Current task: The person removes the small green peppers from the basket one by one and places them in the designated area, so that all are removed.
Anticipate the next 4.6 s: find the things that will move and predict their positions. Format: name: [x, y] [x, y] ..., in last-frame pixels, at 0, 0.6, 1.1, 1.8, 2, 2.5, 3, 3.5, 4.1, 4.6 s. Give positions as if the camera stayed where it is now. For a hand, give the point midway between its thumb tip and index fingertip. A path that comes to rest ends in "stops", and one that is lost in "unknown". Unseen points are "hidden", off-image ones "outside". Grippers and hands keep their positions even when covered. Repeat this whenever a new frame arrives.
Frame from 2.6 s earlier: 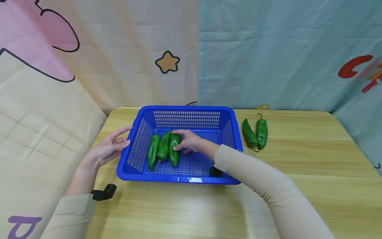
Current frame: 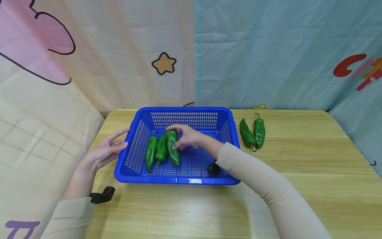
green pepper: [173, 147] [174, 139] [179, 131] [203, 117] [210, 117] [229, 115] [247, 114] [261, 117] [274, 126] [279, 131]
right hand: [168, 140] [170, 130] [177, 119] [202, 105] [209, 104] [228, 102] [246, 101] [262, 104] [276, 114] [281, 119]

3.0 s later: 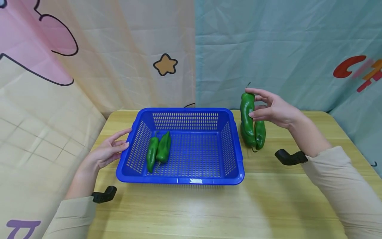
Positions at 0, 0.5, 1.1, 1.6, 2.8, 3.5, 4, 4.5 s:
green pepper: [247, 115] [262, 118] [274, 126] [280, 132] [272, 138] [270, 135] stops
right hand: [247, 102] [262, 105] [276, 115] [281, 120] [274, 130] [272, 126] [271, 125] [277, 120]

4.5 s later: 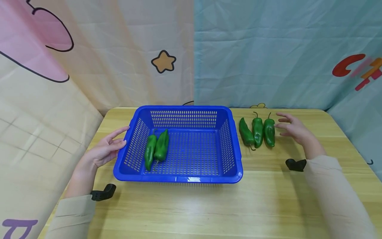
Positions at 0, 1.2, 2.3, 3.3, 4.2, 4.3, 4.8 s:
right hand: [275, 118] [269, 117] [247, 120] [217, 120] [192, 119] [190, 120] [176, 128]

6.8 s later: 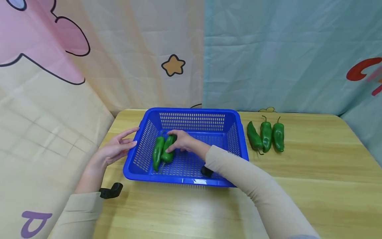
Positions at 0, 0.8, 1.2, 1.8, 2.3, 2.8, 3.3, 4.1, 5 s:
green pepper: [169, 148] [167, 148] [170, 148] [172, 147] [172, 143] [170, 137] [174, 135] [182, 131] [200, 126]
right hand: [165, 143] [161, 143] [162, 143] [166, 142] [166, 137] [165, 131] [169, 128] [179, 122] [198, 117]

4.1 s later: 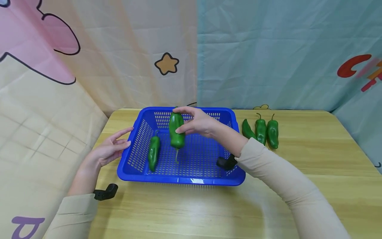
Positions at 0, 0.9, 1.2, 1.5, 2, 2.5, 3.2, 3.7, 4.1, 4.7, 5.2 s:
green pepper: [177, 130] [195, 125] [201, 125] [208, 125] [219, 121] [232, 119] [245, 119] [254, 121] [263, 122] [273, 124] [280, 125]
right hand: [174, 121] [193, 116] [199, 116] [207, 116] [219, 113] [232, 111] [245, 109] [255, 113] [265, 114] [274, 114] [282, 115]

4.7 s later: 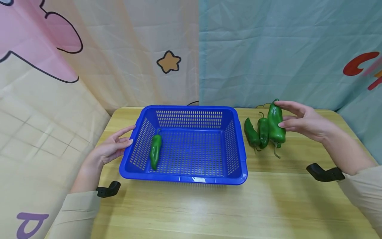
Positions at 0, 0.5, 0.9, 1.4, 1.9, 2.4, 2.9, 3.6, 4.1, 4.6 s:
green pepper: [276, 123] [283, 124] [289, 127] [292, 131] [295, 139] [293, 143] [292, 143] [290, 137] [288, 134] [287, 134]
right hand: [277, 114] [285, 114] [292, 117] [296, 123] [298, 132] [296, 136] [294, 136] [291, 129] [288, 126] [285, 125]

